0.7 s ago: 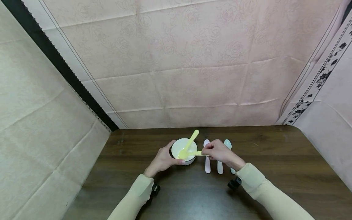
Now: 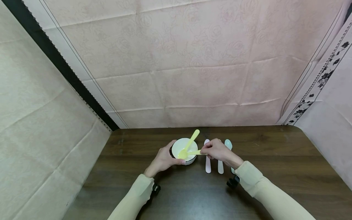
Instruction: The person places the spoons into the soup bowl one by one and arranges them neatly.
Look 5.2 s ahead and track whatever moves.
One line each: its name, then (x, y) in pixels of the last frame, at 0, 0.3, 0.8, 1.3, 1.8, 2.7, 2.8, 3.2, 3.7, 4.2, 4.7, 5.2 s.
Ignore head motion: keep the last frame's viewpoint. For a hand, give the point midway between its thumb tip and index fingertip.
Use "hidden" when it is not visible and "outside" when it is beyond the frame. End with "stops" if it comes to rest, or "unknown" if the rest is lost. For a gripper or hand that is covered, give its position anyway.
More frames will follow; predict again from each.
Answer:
yellow plastic spoon: (195, 153) (194, 152) (194, 151) (194, 148) (193, 147) stops
right hand: (199, 152) (199, 152) (200, 149) (198, 146) (198, 144) (195, 140) (195, 140) (195, 141) (195, 142) (196, 145) (201, 148) (206, 151)

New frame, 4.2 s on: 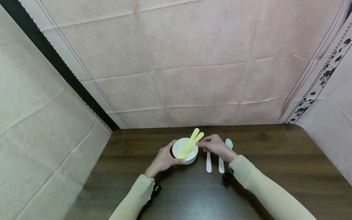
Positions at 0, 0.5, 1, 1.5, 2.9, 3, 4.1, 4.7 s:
light blue plastic spoon: (230, 148) (230, 148) (230, 148) (230, 148) (230, 148) (230, 148) (230, 148) (238, 159)
right hand: (197, 145) (201, 148) (206, 151) (211, 155) (225, 160) (227, 160) (232, 162) (233, 163)

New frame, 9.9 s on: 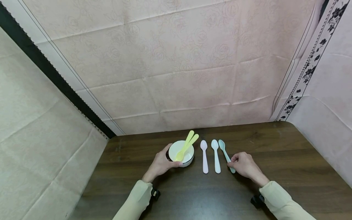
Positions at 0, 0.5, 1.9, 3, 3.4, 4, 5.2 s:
light blue plastic spoon: (227, 156) (226, 157) (226, 156) (221, 153) (218, 154) (210, 155) (198, 155)
right hand: (228, 166) (228, 166) (228, 166) (223, 161) (221, 162) (214, 163) (202, 159)

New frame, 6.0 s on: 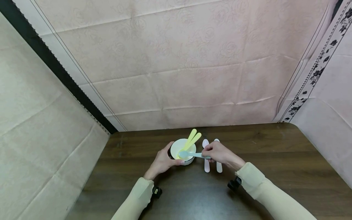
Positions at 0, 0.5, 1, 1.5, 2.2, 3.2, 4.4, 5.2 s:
light blue plastic spoon: (196, 155) (193, 153) (192, 149) stops
white plastic spoon: (219, 165) (219, 165) (219, 165) (219, 165) (219, 165) (219, 165) (215, 157) (215, 155)
right hand: (201, 156) (198, 152) (197, 145) (196, 142) (196, 144) (212, 154) (217, 166) (218, 167)

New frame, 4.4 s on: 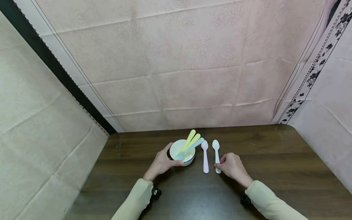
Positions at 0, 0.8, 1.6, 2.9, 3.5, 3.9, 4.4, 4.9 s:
white plastic spoon: (217, 156) (216, 156) (216, 155) (218, 153) (218, 148) (213, 149) (206, 153) (201, 155)
right hand: (216, 167) (217, 167) (217, 167) (217, 163) (218, 158) (213, 160) (207, 163) (204, 165)

